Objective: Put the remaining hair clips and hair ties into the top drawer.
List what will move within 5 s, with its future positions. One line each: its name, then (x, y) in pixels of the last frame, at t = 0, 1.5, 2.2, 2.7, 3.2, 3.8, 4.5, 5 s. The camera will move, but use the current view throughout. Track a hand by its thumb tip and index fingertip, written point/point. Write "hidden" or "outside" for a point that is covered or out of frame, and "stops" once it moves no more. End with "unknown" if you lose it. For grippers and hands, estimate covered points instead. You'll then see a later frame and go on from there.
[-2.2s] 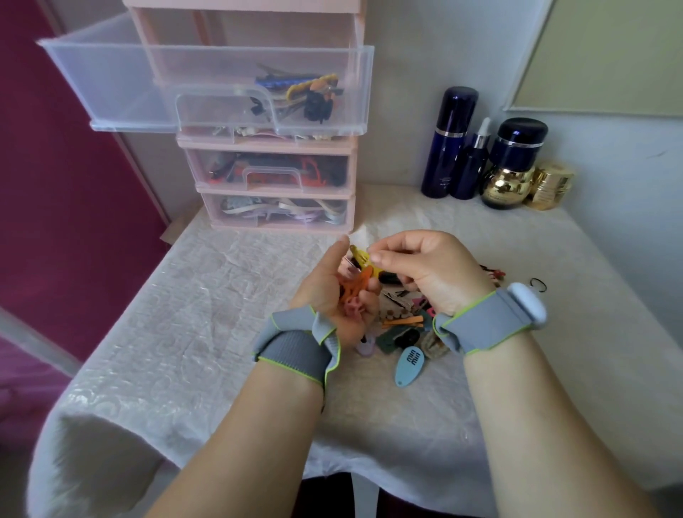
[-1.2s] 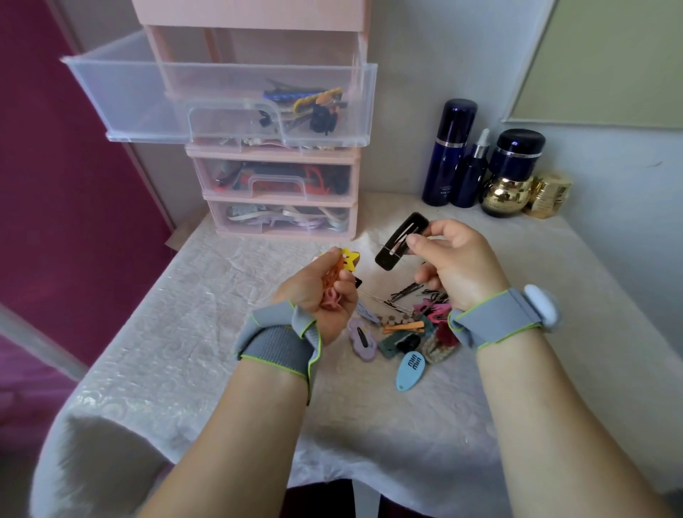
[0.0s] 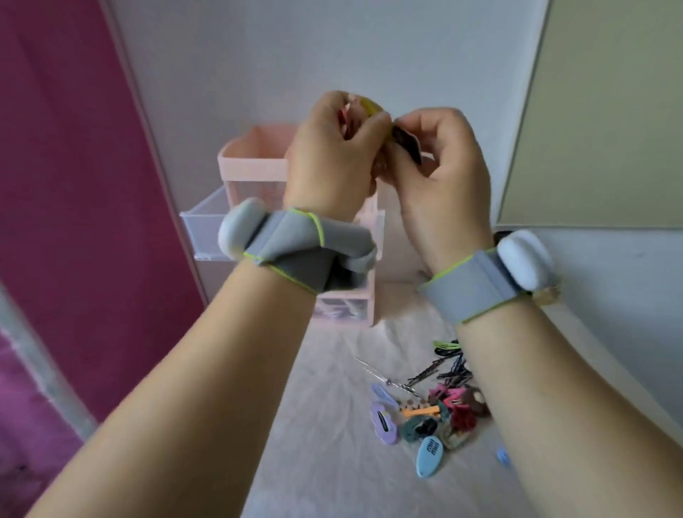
bunch of orange and pink hair clips: (346, 117) (271, 242) stops
light blue oval clip with lettering: (429, 456) (433, 450) (392, 405) (371, 411) (338, 421) (336, 427) hidden hidden
dark red flower hair clip: (460, 423) hidden (459, 436) (421, 432) (353, 434) (351, 440) (360, 439) (380, 440)
lilac oval hair clip: (383, 422) (383, 422) (383, 422) (383, 422) (383, 422) (382, 400) (357, 408) (375, 409)
left hand: (378, 120)/(375, 127) (446, 454)/(421, 433) (395, 408)/(400, 404) (370, 405)/(373, 400) (344, 402)/(362, 408) (346, 407)/(353, 408) (367, 400)/(369, 385) (386, 404)/(390, 390)
right hand: (386, 142)/(395, 128) (446, 415)/(423, 405) (447, 428)/(442, 421) (419, 400)/(428, 405) (393, 400)/(388, 397) (395, 402)/(400, 412) (460, 413)/(448, 403) (426, 416)/(420, 406)

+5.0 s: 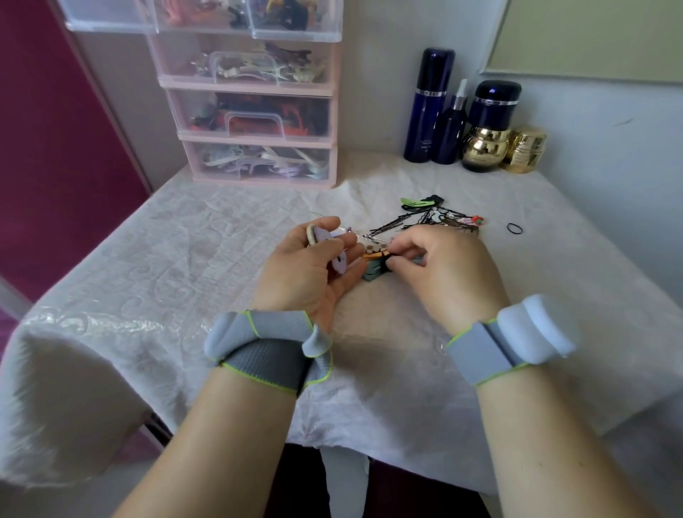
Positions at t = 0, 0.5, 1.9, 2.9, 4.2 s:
dark red flower hair clip: (333, 268) (356, 268) (300, 257) (328, 259) (270, 251)
lilac oval hair clip: (331, 250) (365, 261) (304, 247) (336, 252) hidden
small black claw clip: (388, 262) (372, 250) (310, 235) (341, 233) (272, 228)
white daisy hair clip: hidden hidden (377, 234) (394, 209) (296, 249)
dark green rectangular hair clip: (375, 270) (375, 270) (375, 270) (375, 270) (358, 227)
left hand: (342, 241)/(347, 222) (380, 230)/(380, 228) (311, 217)/(315, 216) (348, 215)/(352, 220) (282, 206)/(282, 211)
right hand: (387, 254)/(381, 246) (374, 242)/(370, 237) (380, 242)/(389, 236) (390, 209)/(380, 199) (343, 231)/(342, 219)

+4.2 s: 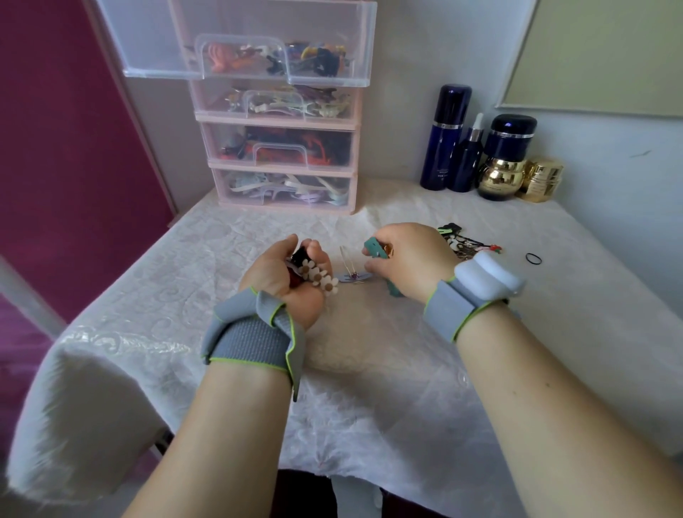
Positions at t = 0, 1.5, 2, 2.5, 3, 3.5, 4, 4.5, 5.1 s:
dark red flower hair clip: (293, 278) (332, 265) (343, 266) (341, 270) (339, 273) hidden hidden hidden hidden
small black claw clip: (299, 256) (335, 247) (343, 237) (344, 244) (344, 250) hidden hidden hidden hidden
white daisy hair clip: (318, 276) (357, 263) (360, 269) (347, 275) (360, 274) hidden hidden hidden hidden
slim periwinkle hair clip: (354, 278) (399, 199) (340, 246) (342, 265) (345, 262) hidden hidden hidden hidden
dark green rectangular hair clip: (380, 256) (393, 296) (393, 296) (395, 282) (361, 228) (288, 174) hidden hidden hidden
left hand: (306, 234)/(308, 240) (340, 229)/(343, 229) (328, 209)/(359, 219) (338, 243)/(334, 228) (349, 227)/(369, 228) (320, 166)/(324, 150) unknown
right hand: (364, 258)/(362, 247) (400, 212)/(401, 216) (346, 246)/(351, 252) (373, 291)/(391, 277) (370, 239)/(370, 235) (329, 188)/(315, 168) outside outside (471, 2)/outside

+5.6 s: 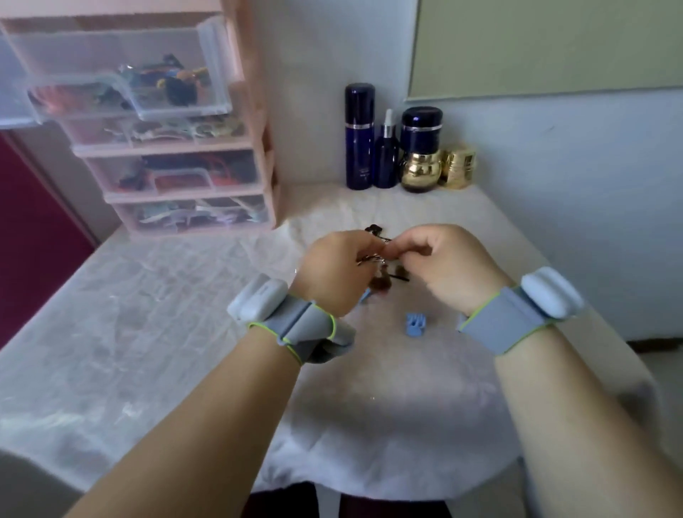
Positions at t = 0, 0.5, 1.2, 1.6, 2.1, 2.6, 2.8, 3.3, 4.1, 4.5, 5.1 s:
brown flower hair clip: (380, 282) (377, 281) hidden hidden (325, 241) (324, 242) (320, 242) (311, 244) (296, 246) (315, 254) (315, 257)
coral red snap clip: hidden hidden (360, 268) (377, 270) (341, 272) (346, 272) (347, 273) (307, 273) (321, 278) (328, 280) hidden
brown square hair clip: (401, 271) (401, 271) (421, 265) (391, 255) (353, 267) (347, 265) (358, 266) (317, 268) (334, 273) (343, 276) hidden
light pink clip with red ornament: (407, 251) (407, 251) (407, 251) (403, 252) (398, 253) (399, 247) (359, 251) (323, 253) (332, 254) (351, 264) (333, 254)
lime green snap clip: (357, 238) (357, 238) (357, 238) (357, 238) (357, 238) (357, 238) (357, 238) (357, 238) (369, 226) (388, 221) (374, 253)
black wavy hair clip: (357, 242) (357, 242) (357, 242) (357, 242) (357, 242) (357, 242) (357, 242) (357, 242) (368, 240) (376, 233) (359, 255)
left hand: (371, 260)/(392, 246) (380, 283)/(385, 253) (359, 247)/(372, 246) (391, 244)/(397, 248) (360, 247)/(356, 236) (360, 245)/(355, 235) (364, 234)/(371, 240) (322, 245)/(322, 236) (335, 242)/(331, 237) (350, 251)/(354, 248) (363, 263)/(355, 253)
right hand: (402, 254)/(378, 253) (423, 264)/(398, 259) (429, 263)/(425, 262) (399, 254)/(395, 247) (411, 245)/(400, 240) (406, 249)/(403, 247) (353, 243)/(361, 244) (368, 220)/(362, 218) (367, 230)/(370, 237) (378, 233)/(377, 227) (371, 246)/(358, 233)

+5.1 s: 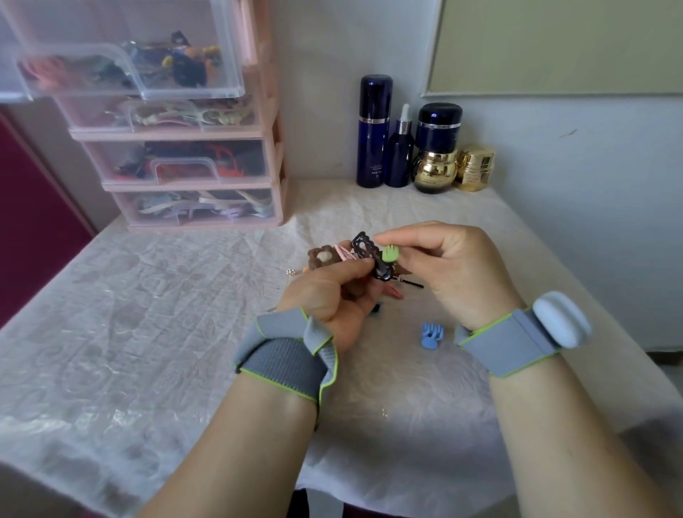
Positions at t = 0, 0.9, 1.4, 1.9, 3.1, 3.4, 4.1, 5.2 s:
brown flower hair clip: (324, 256) (335, 268) (334, 265) (334, 265) (289, 281) (289, 282) (304, 283) (236, 281)
light pink clip with red ornament: (345, 253) (352, 266) (352, 262) hidden hidden hidden hidden hidden
lime green snap clip: (390, 254) (385, 375) (385, 375) (385, 375) (385, 375) (376, 377) hidden (294, 280)
black wavy hair clip: (372, 256) (380, 276) (380, 273) (390, 281) (351, 291) (352, 292) hidden (302, 287)
small blue claw clip: (431, 335) (431, 335) hidden hidden (338, 284) (339, 284) (343, 298) (279, 286)
left hand: (376, 265)/(369, 254) (385, 277)/(379, 263) (383, 274)/(379, 261) (384, 265)/(394, 262) (350, 266)/(348, 272) (349, 268)/(349, 275) (362, 263)/(372, 270) (297, 257)/(307, 263)
right hand: (386, 246)/(374, 232) (404, 269)/(394, 245) (384, 332)/(397, 310) (380, 241)/(399, 244) (370, 379)/(363, 347) (370, 377)/(378, 368) (358, 278)/(347, 275) (380, 261)/(372, 254)

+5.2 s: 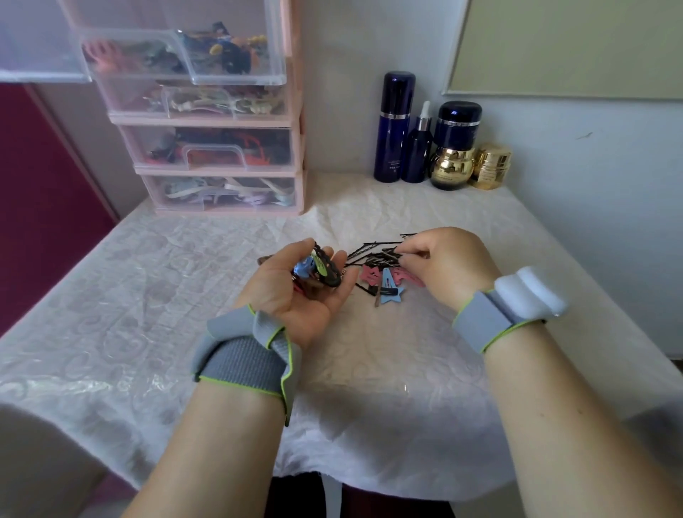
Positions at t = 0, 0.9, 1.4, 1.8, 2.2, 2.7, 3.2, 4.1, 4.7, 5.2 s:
brown flower hair clip: (266, 262) (305, 259) (270, 262) (274, 261) (281, 264) (301, 260) (279, 262) (288, 261) (262, 266) (252, 265)
lime green snap clip: (319, 264) (357, 267) hidden hidden hidden hidden hidden hidden hidden hidden
black wavy hair clip: (327, 270) (364, 274) (333, 277) (336, 279) (343, 283) (360, 277) hidden hidden hidden hidden
small blue claw clip: (305, 268) (342, 268) (309, 272) (314, 272) (320, 275) (340, 271) (317, 272) (325, 273) (301, 276) (292, 275)
white oval gem hair clip: hidden hidden (330, 268) (334, 269) (341, 272) (362, 274) (343, 277) (350, 280) (321, 277) (313, 277)
pink snap clip: (407, 277) (407, 277) (407, 277) (407, 277) (406, 261) (362, 256) (344, 263) (352, 267) (331, 275) (322, 275)
left hand: (324, 241)/(332, 247) (363, 238)/(374, 246) (334, 247)/(337, 252) (337, 247)/(340, 251) (344, 249)/(347, 256) (363, 242)/(366, 250) (340, 248)/(354, 250) (350, 248)/(361, 253) (327, 250)/(331, 250) (317, 249)/(321, 248)
right hand: (401, 250)/(392, 243) (363, 255)/(359, 252) (405, 263)/(402, 263) (414, 260)/(411, 255) (425, 259)/(427, 272) (364, 251)/(364, 253) (383, 278)/(395, 277) (407, 243)/(410, 247) (376, 277)/(402, 278) (368, 280)/(382, 283)

